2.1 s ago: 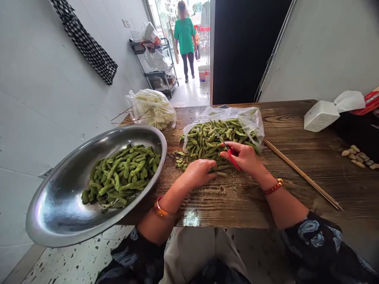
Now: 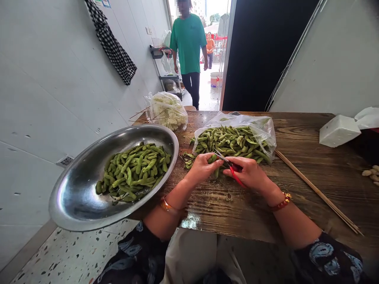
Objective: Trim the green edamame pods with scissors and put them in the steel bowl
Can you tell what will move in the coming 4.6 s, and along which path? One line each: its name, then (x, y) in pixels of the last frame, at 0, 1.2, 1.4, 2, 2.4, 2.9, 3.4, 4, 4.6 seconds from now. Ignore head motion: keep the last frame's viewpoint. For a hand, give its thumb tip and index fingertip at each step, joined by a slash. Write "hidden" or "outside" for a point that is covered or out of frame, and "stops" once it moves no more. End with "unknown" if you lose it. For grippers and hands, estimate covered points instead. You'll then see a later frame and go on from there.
red-handled scissors: (232, 170) (231, 167) (234, 168) (233, 168) (242, 159) (242, 160) (237, 162) (233, 167) (230, 169)
green edamame pod: (216, 159) (211, 156) (212, 156) (214, 156) (204, 154) hidden hidden hidden hidden
green edamame pod: hidden hidden hidden hidden hidden (217, 164) (213, 155) (216, 158) (218, 160)
left hand: (225, 161)/(223, 164) (220, 154)/(215, 157) (221, 156)/(217, 159) (220, 154)/(216, 158) (208, 147)/(205, 150) (217, 167)/(219, 165) (219, 155)/(216, 159) (219, 158)/(217, 160) (218, 162)/(218, 161)
right hand: (224, 172)/(223, 162) (223, 170)/(224, 158) (224, 168)/(223, 158) (224, 168)/(223, 161) (232, 159)/(231, 153) (232, 158)/(231, 152) (229, 164)/(228, 154) (225, 169)/(225, 159) (222, 169)/(222, 164)

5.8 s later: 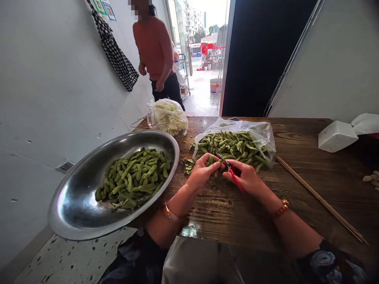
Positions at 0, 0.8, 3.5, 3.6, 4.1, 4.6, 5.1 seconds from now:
red-handled scissors: (232, 173) (231, 173) hidden (261, 154) (248, 162) (245, 163) (236, 172)
green edamame pod: hidden hidden (225, 152) (223, 152) (220, 157) (218, 157) (220, 160)
left hand: (223, 162)/(219, 162) (218, 161)/(215, 160) (229, 158)/(226, 157) (227, 158)/(223, 157) (220, 157)/(220, 157) (223, 161)/(220, 155) (226, 162)/(226, 162)

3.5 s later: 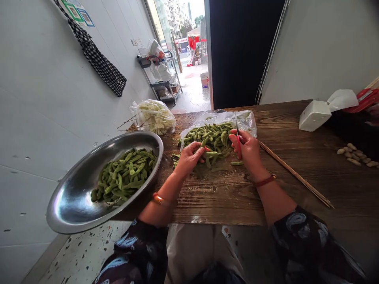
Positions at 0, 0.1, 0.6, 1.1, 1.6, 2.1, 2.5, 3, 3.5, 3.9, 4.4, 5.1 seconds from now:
red-handled scissors: hidden (237, 143) (227, 151) (224, 152) (216, 162) (216, 162) (216, 159) (216, 160) (216, 159) (223, 154) (222, 153) (219, 158)
green edamame pod: (204, 144) (202, 145) (200, 150) (198, 150) (200, 152) (202, 155) (198, 150) (201, 154) (200, 150) (200, 150) hidden hidden
green edamame pod: hidden hidden hidden hidden hidden hidden hidden hidden hidden hidden (209, 156) (200, 151)
left hand: (207, 149)/(206, 149) (205, 150)/(203, 149) (199, 150)/(202, 150) (202, 153)/(201, 148) (204, 153)/(206, 153) (207, 156)/(208, 155) (197, 149)/(198, 149) (201, 152)/(201, 153) (199, 151)/(198, 151) (197, 150)/(197, 150) (207, 160)/(207, 161) (202, 152)/(206, 151)

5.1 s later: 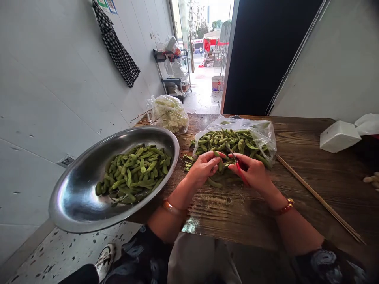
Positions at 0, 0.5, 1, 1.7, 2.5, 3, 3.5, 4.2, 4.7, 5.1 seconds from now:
green edamame pod: hidden hidden hidden hidden hidden hidden (226, 164) (228, 167) (220, 155) (222, 158)
left hand: (224, 158)/(226, 158) (228, 161)/(223, 164) (229, 162)/(226, 166) (219, 154)/(216, 157) (220, 156)/(218, 157) (217, 153)/(214, 155) (223, 164)/(224, 164) (226, 171)/(229, 168) (223, 158)/(219, 155) (224, 159)/(221, 157)

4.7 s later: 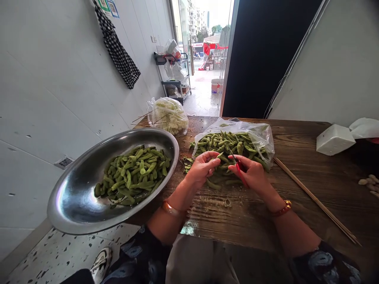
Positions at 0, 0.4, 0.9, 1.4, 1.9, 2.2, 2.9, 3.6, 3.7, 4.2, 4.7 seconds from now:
red-handled scissors: (238, 167) (233, 172) (233, 173) (234, 174) (235, 174) (235, 171) (234, 171) (234, 171) (234, 171) (240, 168) (244, 166)
green edamame pod: (220, 157) (221, 160) (223, 163) (221, 163) (219, 163) (217, 157) (220, 162) (220, 162) (220, 162) (209, 159) hidden
left hand: (222, 160)/(219, 157) (223, 160)/(221, 159) (226, 164)/(226, 164) (223, 164)/(224, 165) (222, 162)/(220, 163) (217, 154)/(215, 156) (222, 159)/(221, 162) (222, 159)/(222, 163) (222, 159)/(222, 163) (212, 154)/(210, 157) (220, 189)/(220, 187)
right hand: (229, 167)/(229, 158) (224, 173)/(225, 161) (224, 174)/(224, 163) (225, 175)/(223, 169) (226, 175)/(225, 169) (226, 172)/(226, 161) (224, 173)/(227, 159) (224, 174)/(227, 160) (225, 174)/(227, 160) (229, 167)/(230, 157) (233, 163)/(233, 154)

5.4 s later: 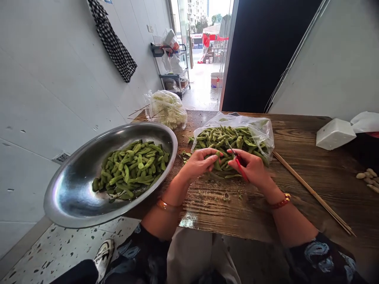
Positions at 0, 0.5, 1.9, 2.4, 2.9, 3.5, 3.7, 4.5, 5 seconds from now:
red-handled scissors: (238, 163) (231, 168) (234, 165) (232, 167) (234, 167) (233, 166) (233, 167) (244, 160) (243, 159)
left hand: (221, 157)/(224, 158) (226, 160)/(226, 160) (215, 151)/(211, 150) (219, 153)/(214, 153) (221, 154)/(215, 154) (222, 153)/(216, 155) (220, 152)/(214, 153) (220, 176)/(218, 175) (218, 172)/(221, 172)
right hand: (228, 163)/(228, 152) (222, 172)/(223, 157) (225, 166)/(224, 156) (222, 168)/(223, 157) (223, 167)/(224, 156) (223, 167)/(224, 158) (223, 168)/(223, 161) (233, 157)/(232, 151) (233, 157)/(231, 151)

